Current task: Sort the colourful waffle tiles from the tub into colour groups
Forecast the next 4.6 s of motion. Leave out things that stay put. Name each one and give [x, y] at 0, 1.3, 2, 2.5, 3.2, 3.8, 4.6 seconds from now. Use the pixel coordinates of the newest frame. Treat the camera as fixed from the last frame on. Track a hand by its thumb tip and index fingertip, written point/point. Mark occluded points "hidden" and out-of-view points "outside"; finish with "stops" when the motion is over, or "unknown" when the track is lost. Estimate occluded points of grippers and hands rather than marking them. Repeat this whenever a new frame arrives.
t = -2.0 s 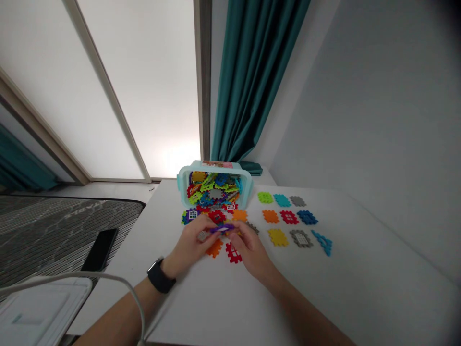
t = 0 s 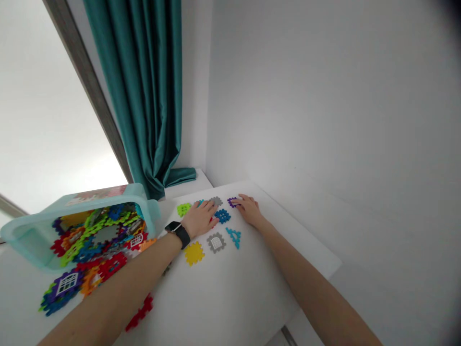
purple tile with white window: [233, 202] [228, 198] [221, 201] stops
orange square waffle tile: [148, 244] [148, 244] [148, 244] [148, 244] [142, 253] [122, 257] [102, 277]
left hand: [218, 219]/[219, 209] [213, 219]/[213, 212] [130, 250]/[137, 247] [78, 285]/[93, 277] [90, 294]/[107, 282] [106, 277]/[111, 273] [83, 278]/[88, 282]
right hand: [238, 206]/[232, 203] [232, 203]/[228, 198] [163, 225]/[155, 227] [152, 243]/[144, 242] [145, 259]/[138, 248] [120, 264]/[132, 264] [126, 279]/[114, 282]

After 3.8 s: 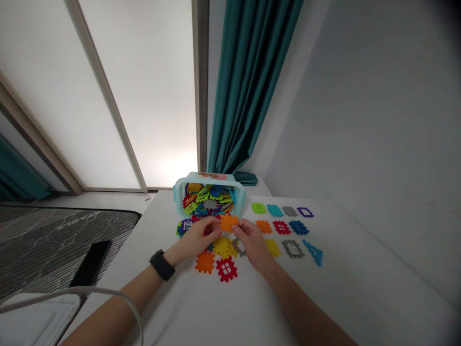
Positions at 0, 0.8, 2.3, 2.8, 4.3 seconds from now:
orange square waffle tile: [229, 223] [218, 230] [219, 228] [223, 237] [220, 230]
left hand: [221, 231]/[221, 230] [214, 225]/[210, 229] [213, 238]/[216, 221] [219, 241]/[216, 240] [217, 228]/[212, 230]
right hand: [231, 226]/[233, 231] [230, 239]/[224, 237] [230, 239]/[224, 234] [230, 238]/[224, 237] [225, 242]/[221, 239]

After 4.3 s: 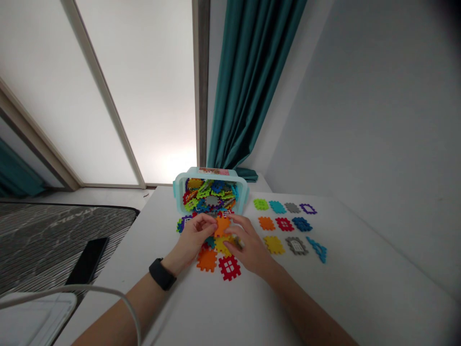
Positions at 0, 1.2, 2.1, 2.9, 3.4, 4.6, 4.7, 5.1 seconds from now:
orange square waffle tile: [223, 227] [268, 222] stops
left hand: [219, 225]/[214, 227] [255, 235]/[261, 232] [260, 226]/[262, 224] [259, 226]/[263, 222] [247, 226]/[249, 225] [208, 235]/[212, 231] [208, 235]/[211, 233] [208, 229]/[210, 230]
right hand: [228, 240]/[224, 237] [275, 228]/[270, 218] [272, 230]/[267, 223] [274, 230]/[267, 221] [269, 226]/[263, 222] [226, 242]/[218, 229] [226, 242]/[218, 228] [226, 241]/[218, 225]

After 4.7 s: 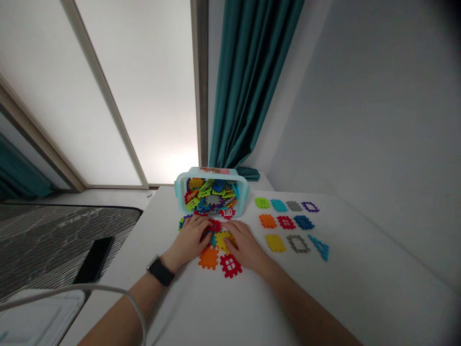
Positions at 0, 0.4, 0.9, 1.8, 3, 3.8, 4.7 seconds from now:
red four-pane waffle tile: [214, 226] [214, 226] [216, 228] [220, 224] [222, 225] [224, 225] [245, 209]
left hand: [210, 234]/[212, 231] [210, 227]/[211, 229] [212, 225]/[214, 224] [214, 225]/[213, 225] [214, 235]/[215, 218] [211, 234]/[213, 218] [175, 206]/[179, 203]
right hand: [227, 240]/[219, 227] [228, 239]/[220, 223] [228, 237]/[223, 218] [226, 230]/[228, 232] [228, 229]/[230, 233] [228, 236]/[227, 221] [247, 221]/[252, 205]

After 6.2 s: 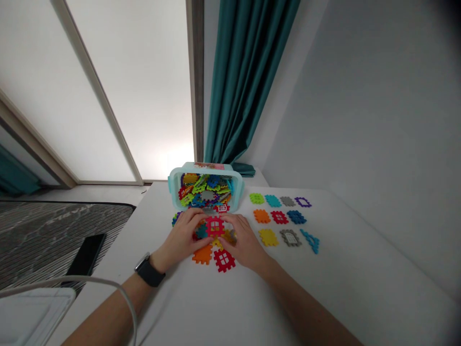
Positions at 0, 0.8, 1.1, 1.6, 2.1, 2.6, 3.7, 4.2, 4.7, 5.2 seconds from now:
red four-pane waffle tile: [215, 227] [282, 212] [283, 214] [283, 216] stops
left hand: [212, 238]/[210, 222] [260, 225]/[261, 222] [274, 218]/[275, 215] [276, 219]/[275, 215] [278, 218]/[275, 216] [277, 217]/[276, 215] [255, 212]/[254, 211] [198, 212]/[199, 213] [177, 219]/[180, 216] [181, 226]/[178, 224]
right hand: [221, 237]/[218, 222] [288, 219]/[285, 213] [288, 221]/[284, 215] [286, 223]/[280, 216] [286, 223]/[280, 218] [287, 224]/[280, 218] [271, 217]/[263, 214] [231, 218]/[224, 209] [227, 231]/[218, 225] [225, 233]/[215, 228]

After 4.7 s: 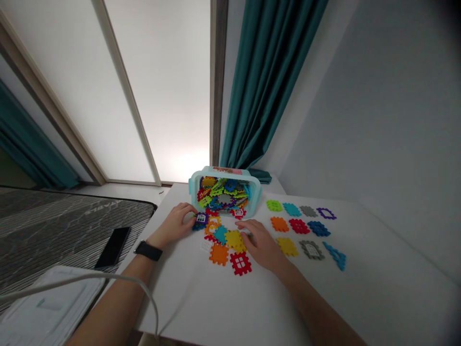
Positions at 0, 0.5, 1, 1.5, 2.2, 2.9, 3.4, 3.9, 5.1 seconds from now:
purple tile with white window: [201, 218] [202, 220] [226, 222] [239, 221] stops
left hand: [196, 218]/[199, 216] [199, 226]/[197, 223] [224, 233]/[220, 224] [238, 233]/[235, 224] [237, 235]/[240, 226] [239, 230]/[236, 224] [237, 226]/[232, 230] [234, 223]/[233, 223] [231, 225]/[231, 216]
right hand: [244, 234]/[235, 227] [242, 236]/[232, 230] [246, 227]/[242, 215] [245, 226]/[245, 211] [243, 226]/[243, 215] [248, 222]/[243, 217] [241, 228]/[240, 219] [246, 225]/[244, 217] [241, 229]/[240, 223]

